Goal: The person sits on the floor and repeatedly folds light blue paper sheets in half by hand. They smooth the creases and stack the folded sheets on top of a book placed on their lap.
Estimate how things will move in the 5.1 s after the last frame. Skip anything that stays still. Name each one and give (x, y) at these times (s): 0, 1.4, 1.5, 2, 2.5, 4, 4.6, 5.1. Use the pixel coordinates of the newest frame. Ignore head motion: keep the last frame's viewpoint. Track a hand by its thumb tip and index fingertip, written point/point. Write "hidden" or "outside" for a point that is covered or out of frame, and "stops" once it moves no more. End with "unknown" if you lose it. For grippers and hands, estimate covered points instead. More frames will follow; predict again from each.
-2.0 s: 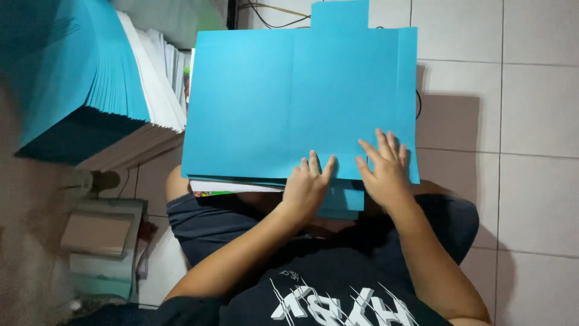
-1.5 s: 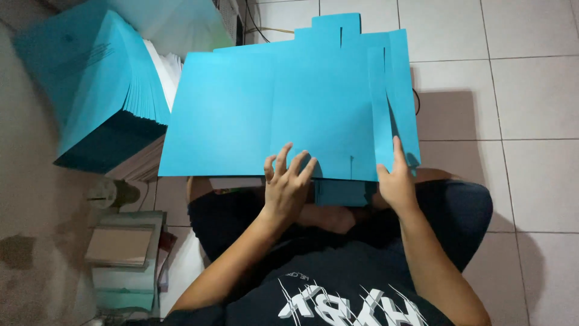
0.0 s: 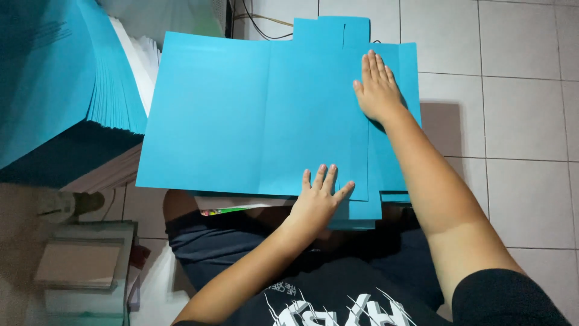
light blue paper folder sheet: (267, 118) (302, 133) (300, 134) (307, 135) stops
left hand: (323, 234)/(353, 182) (232, 136)/(218, 113) (242, 143)/(219, 116) (291, 129)/(272, 102) (288, 127)/(267, 100) (273, 120)/(245, 100) stops
right hand: (356, 81)/(366, 56) (364, 131)/(383, 108) (362, 134)/(374, 114) (344, 140)/(355, 115) (290, 136)/(285, 109) (353, 120)/(368, 94) (352, 120)/(368, 95) (342, 119)/(361, 93)

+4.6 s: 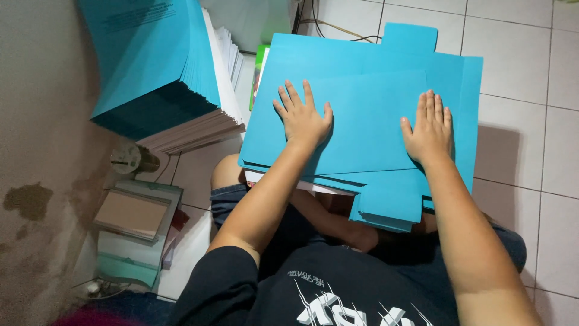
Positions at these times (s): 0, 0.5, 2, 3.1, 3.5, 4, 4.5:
light blue paper folder sheet: (356, 124) (354, 123) (355, 122) (357, 122) (359, 122) (363, 128) (372, 123)
left hand: (328, 105)/(304, 84) (328, 105)/(306, 84) (319, 134)/(296, 111) (348, 170)/(349, 142) (347, 169)/(345, 141) (348, 183)/(340, 144) (302, 161)/(314, 149)
right hand: (403, 118)/(423, 97) (393, 116)/(416, 94) (383, 103)/(405, 82) (394, 105)/(408, 86) (412, 157)/(433, 139) (450, 142)/(450, 148) (468, 143)/(462, 146)

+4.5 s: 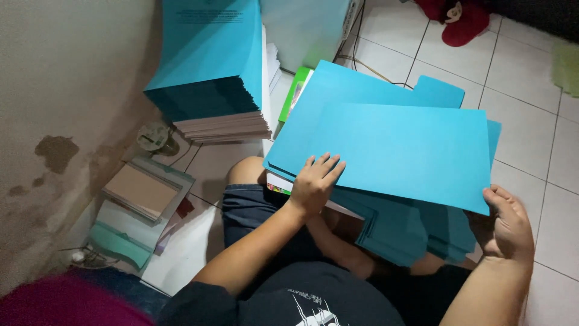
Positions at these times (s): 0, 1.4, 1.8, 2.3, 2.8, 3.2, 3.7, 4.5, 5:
light blue paper folder sheet: (403, 152) (374, 156) (345, 107) (194, 34) (192, 36) (196, 38) (212, 45) stops
light blue paper folder sheet: (385, 92) (385, 92) (385, 92) (385, 92) (385, 92) (385, 92) (385, 92) (376, 151) (375, 151)
left hand: (330, 172)/(344, 163) (317, 182)/(312, 162) (268, 166)/(279, 156) (128, 59)/(132, 50) (166, 83)/(152, 74) (168, 83)/(151, 75) (162, 98)/(142, 86) (370, 236)/(391, 194) (369, 234)/(392, 190)
right hand: (485, 189)/(478, 190) (415, 209)/(418, 189) (393, 179)/(390, 167) (248, 42)/(240, 32) (235, 55)/(242, 44) (229, 75)/(244, 57) (271, 104)/(291, 69) (399, 249)/(409, 220) (408, 240)/(408, 226)

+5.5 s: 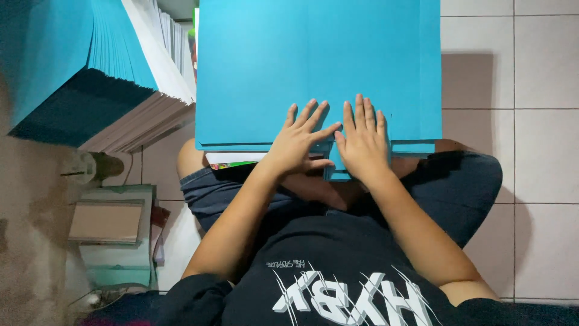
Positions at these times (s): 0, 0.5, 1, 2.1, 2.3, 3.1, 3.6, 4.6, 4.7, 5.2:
light blue paper folder sheet: (317, 68) (318, 68) (320, 67) (283, 69) (271, 70) (270, 70) (272, 74) (350, 130) (360, 124) (314, 89)
left hand: (333, 168)/(339, 125) (324, 137)/(339, 116) (325, 133)/(336, 117) (317, 150)/(333, 123) (340, 143)/(359, 119) (343, 150)/(363, 130) (349, 152)/(365, 126) (316, 246)/(313, 225) (278, 193)/(274, 191) (244, 90)/(208, 65)
right hand: (336, 132)/(345, 105) (335, 123)/(347, 93) (341, 121)/(354, 89) (408, 124)/(407, 99) (374, 129)/(367, 112) (367, 109)/(375, 78) (365, 22)/outside (446, 119)/(445, 102) (451, 119)/(452, 101) (376, 81)/(387, 52)

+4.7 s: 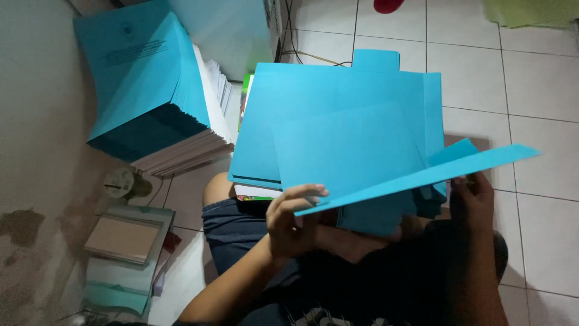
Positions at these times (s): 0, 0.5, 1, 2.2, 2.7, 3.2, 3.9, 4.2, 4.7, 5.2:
light blue paper folder sheet: (380, 172) (339, 144) (342, 140) (341, 142) (341, 142) (340, 142) (343, 144) (341, 138) (202, 76) (120, 79)
left hand: (316, 207)/(314, 205) (284, 136)/(261, 113) (336, 158)/(324, 133) (310, 128)/(285, 110) (309, 129)/(290, 109) (336, 182)/(329, 147) (301, 187)/(307, 167) (287, 176)/(293, 176) (101, 109)/(113, 109) (105, 131)/(97, 122)
right hand: (457, 179)/(457, 166) (393, 145)/(403, 124) (344, 182)/(344, 151) (388, 153)/(402, 131) (344, 111)/(354, 90) (394, 159)/(408, 139) (465, 182)/(424, 156) (423, 188)/(425, 159) (248, 139)/(237, 114) (150, 109)/(149, 95)

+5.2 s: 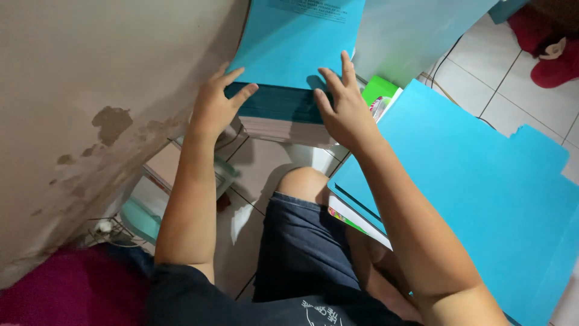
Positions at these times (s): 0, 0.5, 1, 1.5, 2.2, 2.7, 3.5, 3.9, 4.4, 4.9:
light blue paper folder sheet: (297, 38) (293, 41) (305, 53) stops
light blue paper folder sheet: (470, 199) (470, 199) (470, 199) (467, 205) (465, 206) (465, 200) (462, 193) (475, 194) (411, 164) (412, 161)
left hand: (254, 86)/(244, 68) (253, 78)/(239, 63) (283, 131)/(282, 116) (429, 288)/(463, 258) (440, 287)/(459, 248) (455, 278)/(468, 255) (451, 270)/(462, 263) (463, 257)/(474, 256) (429, 258)/(452, 246) (416, 262)/(427, 252)
right hand: (317, 91)/(318, 72) (317, 85)/(324, 71) (421, 172)/(445, 135) (457, 324)/(480, 297) (483, 305)/(486, 299) (468, 272)/(493, 258) (475, 284)/(496, 264) (499, 296)/(492, 270) (422, 271)/(422, 255) (490, 283)/(527, 270)

